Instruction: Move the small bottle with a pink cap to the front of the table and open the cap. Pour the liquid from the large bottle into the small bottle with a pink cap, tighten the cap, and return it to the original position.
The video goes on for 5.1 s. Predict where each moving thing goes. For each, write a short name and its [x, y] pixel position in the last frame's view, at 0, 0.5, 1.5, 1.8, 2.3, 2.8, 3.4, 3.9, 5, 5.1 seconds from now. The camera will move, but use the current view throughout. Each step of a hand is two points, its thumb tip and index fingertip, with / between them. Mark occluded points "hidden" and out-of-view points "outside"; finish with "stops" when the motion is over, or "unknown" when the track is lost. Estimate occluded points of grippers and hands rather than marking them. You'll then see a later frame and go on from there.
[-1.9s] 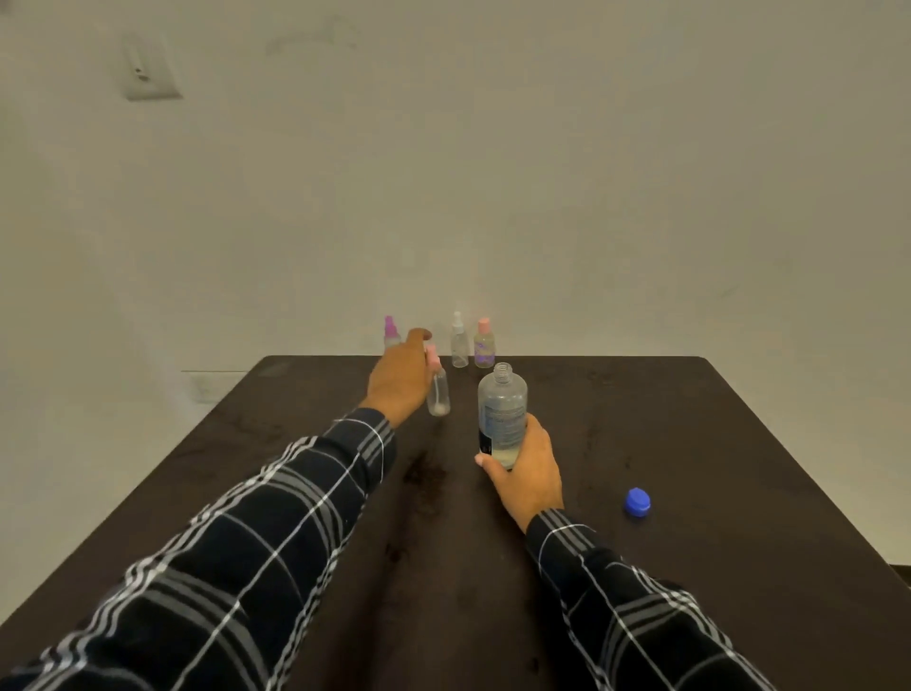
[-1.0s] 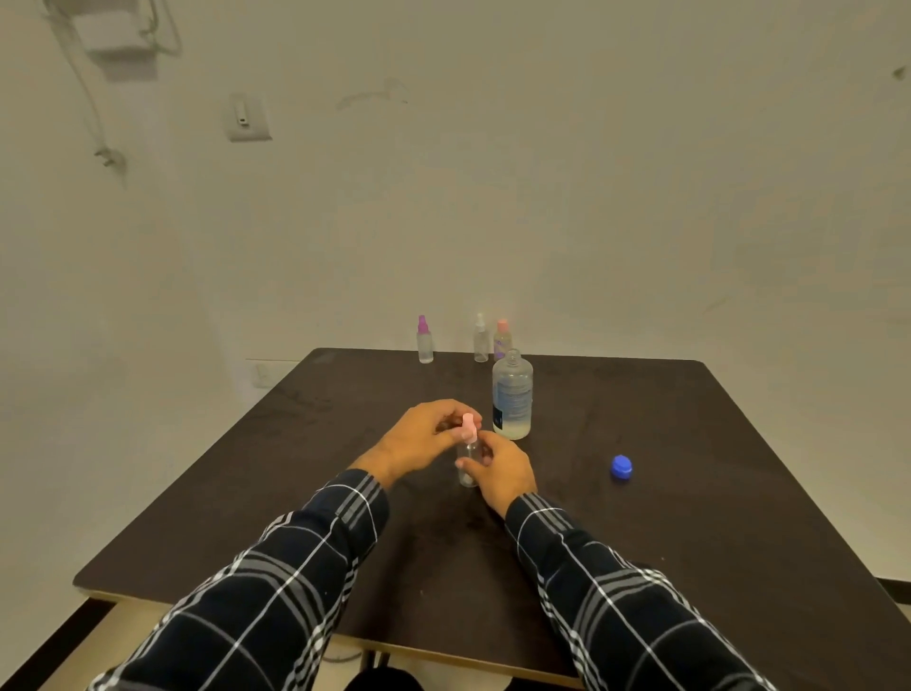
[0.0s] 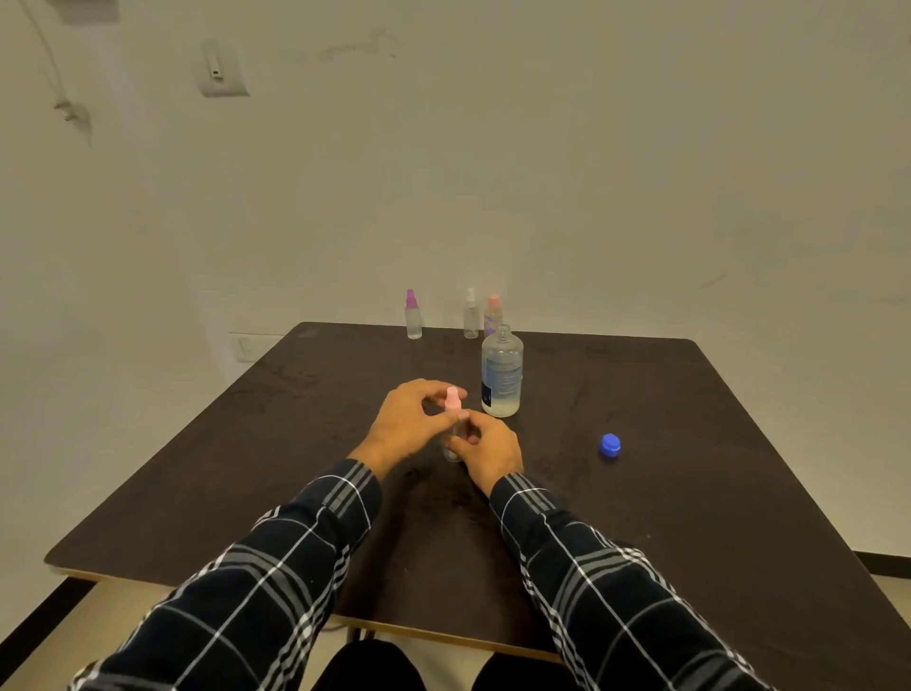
small clear bottle for pink spray cap: [453, 440] [453, 431] [459, 427] [472, 422] [495, 426] [500, 429] [477, 425] stops
pink spray cap with tube: [453, 399] [373, 361] [393, 426] [398, 445] stops
large clear bottle with blue label: [501, 372] [501, 372] [501, 372] [501, 372] [524, 377] [532, 398] [521, 399] stops
left hand: [463, 414]/[463, 391] [394, 350]/[384, 366] [472, 429]/[459, 404] [488, 430]/[472, 407] [509, 433]/[490, 417] [514, 438]/[498, 423] [492, 432]/[475, 420] stops
right hand: [447, 439]/[455, 419] [443, 440]/[451, 417] [524, 401]/[538, 375] [487, 377]/[530, 348] [510, 389]/[535, 354] [518, 417]/[530, 376] [514, 422]/[528, 374] [513, 425]/[522, 374] [520, 419]/[514, 370] [522, 420]/[514, 369]

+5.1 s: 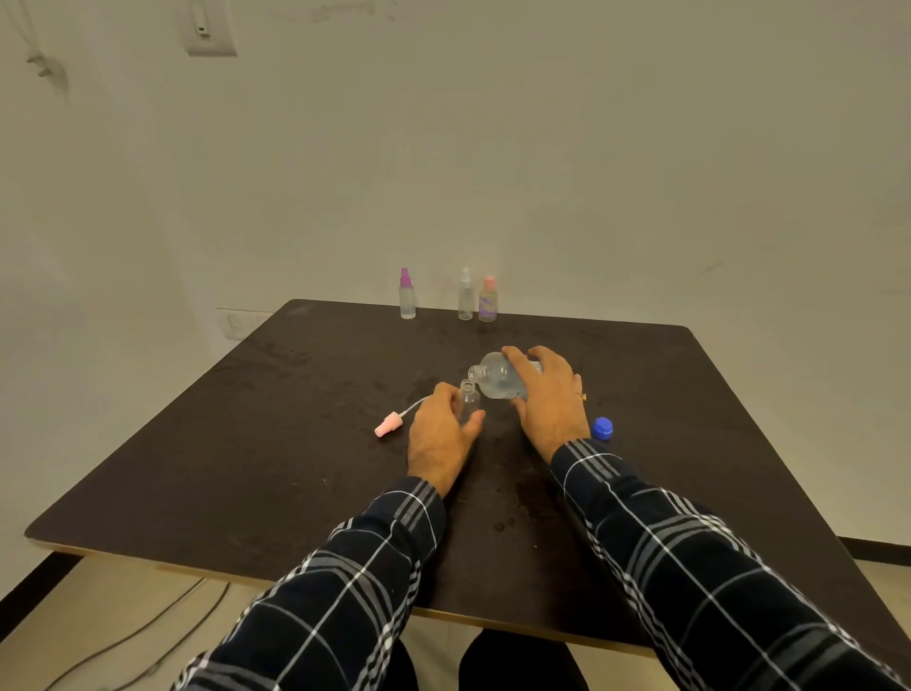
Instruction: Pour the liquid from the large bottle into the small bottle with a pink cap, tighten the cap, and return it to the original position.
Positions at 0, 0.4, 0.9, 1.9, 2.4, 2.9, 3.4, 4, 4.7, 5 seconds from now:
right hand: [515, 402]/[509, 350] [520, 400]/[510, 347] [521, 395]/[508, 345] [519, 396]/[508, 344] [521, 396]/[508, 344] [522, 393]/[506, 342] [523, 395]/[506, 343] [525, 393]/[506, 343] stops

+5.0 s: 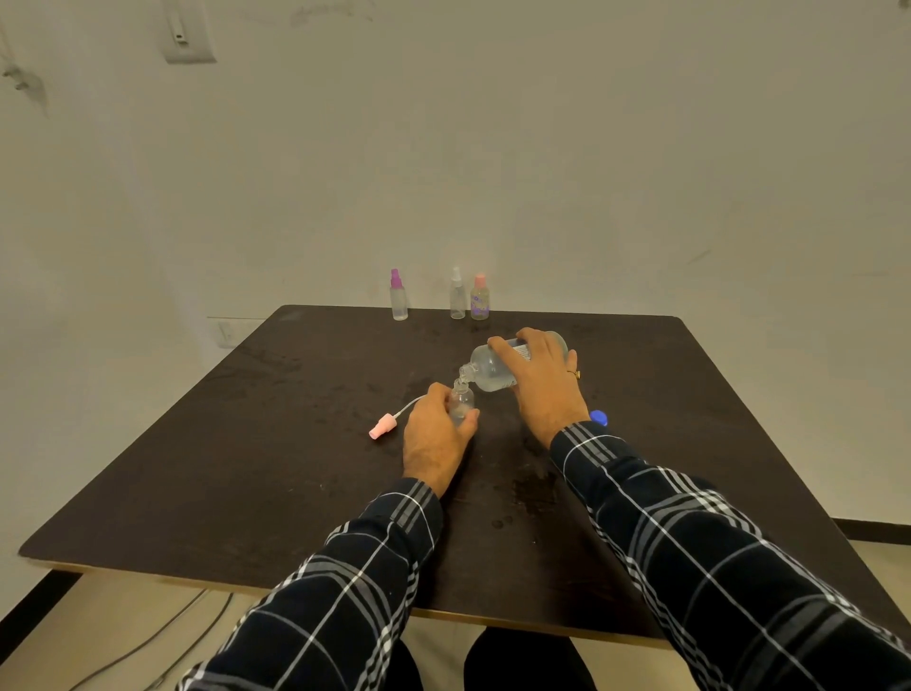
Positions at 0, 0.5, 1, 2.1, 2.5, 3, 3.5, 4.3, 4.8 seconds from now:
left hand: [475, 409]/[457, 396] [476, 410]/[458, 398] [477, 410]/[460, 398] [476, 410]/[458, 396] [476, 410]/[458, 396] [476, 410]/[457, 396] [477, 410]/[459, 399] [478, 417]/[438, 383] [395, 414]/[384, 406]
right hand: [524, 387]/[497, 338] [523, 386]/[498, 338] [522, 387]/[498, 338] [523, 387]/[499, 338] [521, 388]/[498, 338] [520, 387]/[497, 339] [502, 395]/[512, 344] [496, 400]/[528, 366] [503, 385]/[546, 359]

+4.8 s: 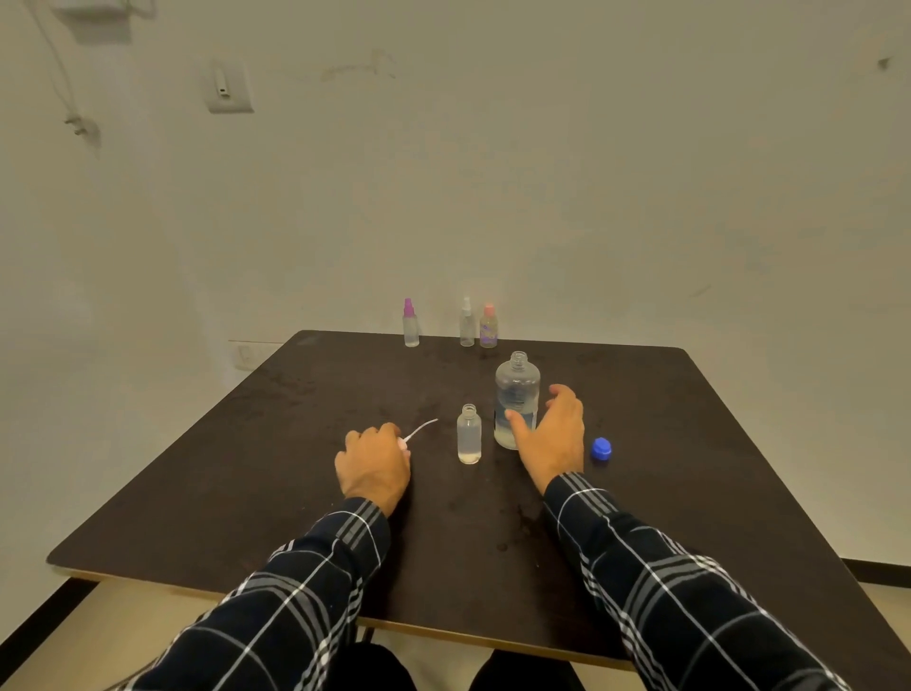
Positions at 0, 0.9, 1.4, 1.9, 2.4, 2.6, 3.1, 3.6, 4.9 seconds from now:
pink spray cap with tube: [401, 445] [418, 379] [421, 380] [462, 404] [465, 401] [465, 401] [465, 400] [465, 402] [462, 395]
left hand: [404, 437]/[394, 429] [416, 384]/[419, 367] [419, 387]/[424, 371] [459, 403]/[475, 385] [468, 408]/[473, 374] [474, 411]/[476, 393] [480, 407]/[472, 389] [480, 406]/[479, 392] [469, 432]/[457, 409]
right hand: [509, 411]/[551, 387] [515, 418]/[533, 383] [466, 431]/[483, 420] [463, 439]/[467, 421] [466, 440]/[468, 418] [465, 437]/[467, 418] [466, 438]/[467, 415] [467, 439]/[468, 418] [498, 424]/[542, 395]

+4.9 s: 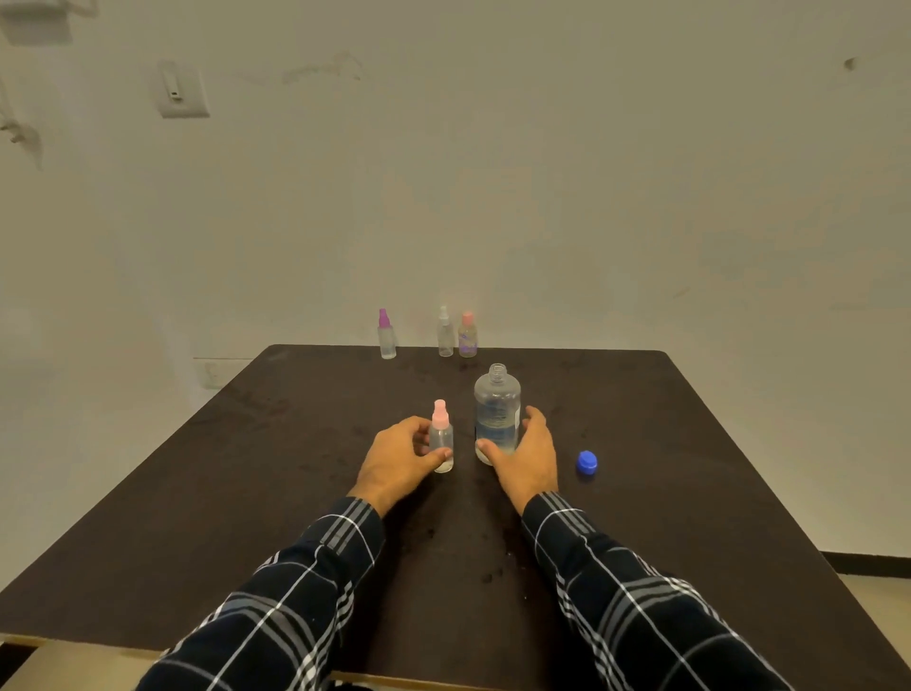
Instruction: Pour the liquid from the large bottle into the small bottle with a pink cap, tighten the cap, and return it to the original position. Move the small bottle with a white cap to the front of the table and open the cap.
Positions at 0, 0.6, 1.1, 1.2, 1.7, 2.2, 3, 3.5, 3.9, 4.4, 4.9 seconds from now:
small clear bottle for pink spray cap: [441, 447] [416, 349] [412, 343] [413, 342] [415, 341] hidden hidden [415, 345] stops
pink spray cap with tube: [440, 413] [416, 322] [410, 318] [410, 317] [412, 316] hidden hidden [412, 319] stops
large clear bottle with blue label: [497, 415] [488, 387] [482, 381] [482, 381] [482, 382] [482, 382] [481, 381] [486, 402] [492, 420] stops
small clear bottle for white spray cap: [446, 339] [446, 339] [446, 339] [446, 339] [446, 339] [446, 339] [446, 346] [421, 422] [430, 454] [425, 454] [422, 457]
white spray cap with tube: [444, 312] [444, 312] [444, 312] [444, 312] [444, 312] [444, 312] [444, 319] [420, 383] [431, 419] stops
left hand: [449, 452]/[436, 427] [423, 351]/[413, 342] [417, 344]/[409, 343] [417, 343]/[408, 340] [415, 338]/[412, 342] [431, 326]/[431, 296] [447, 318]/[440, 311] [427, 389]/[428, 375] [439, 438]/[431, 416] [432, 452]/[429, 440] [436, 450]/[432, 439]
right hand: [479, 442]/[524, 409] [469, 418]/[494, 393] [463, 413]/[490, 391] [463, 413]/[491, 391] [464, 414]/[490, 390] [463, 415]/[491, 394] [463, 416]/[491, 394] [467, 442]/[495, 419] [473, 467]/[524, 427] [413, 431]/[433, 422] [425, 429]/[436, 414]

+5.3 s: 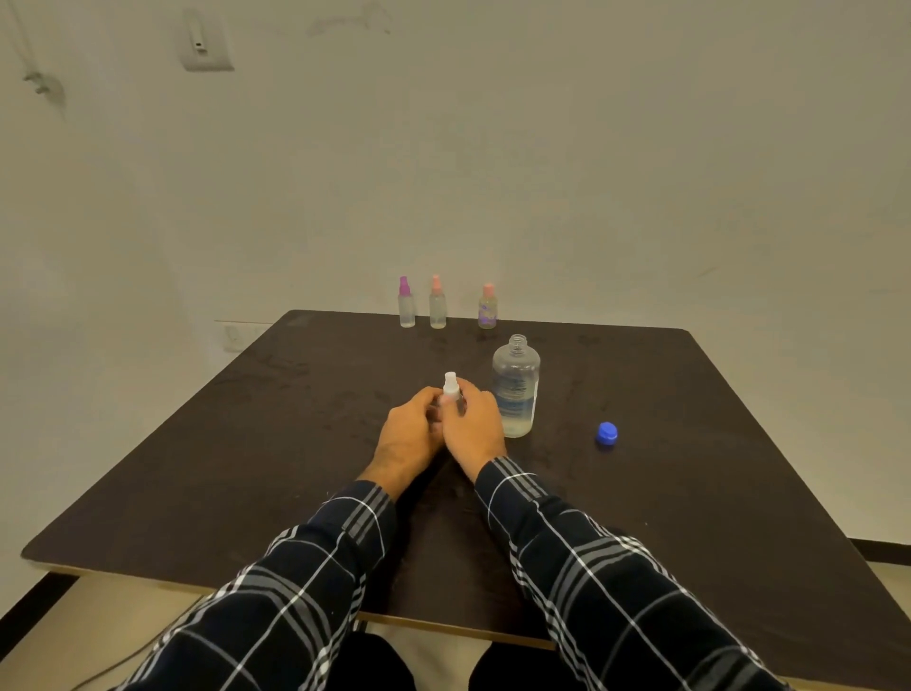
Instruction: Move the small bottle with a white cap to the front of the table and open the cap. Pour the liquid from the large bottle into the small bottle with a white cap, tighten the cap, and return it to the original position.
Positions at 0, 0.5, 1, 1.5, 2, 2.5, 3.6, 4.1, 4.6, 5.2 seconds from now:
white spray cap with tube: [451, 385] [453, 383] [451, 382] [451, 382] [476, 372] [491, 424] [477, 457] stops
left hand: [450, 416]/[452, 401] [450, 419]/[451, 408] [454, 417]/[452, 403] [455, 419]/[453, 407] [462, 425]/[453, 406] stops
right hand: [445, 395]/[452, 377] [439, 392]/[461, 370] [439, 392]/[463, 377] [443, 394]/[462, 383] [462, 380]/[474, 363] [481, 419]/[499, 417] [486, 403]/[505, 351] [496, 409]/[493, 359] [498, 404]/[493, 356] [506, 396]/[490, 353]

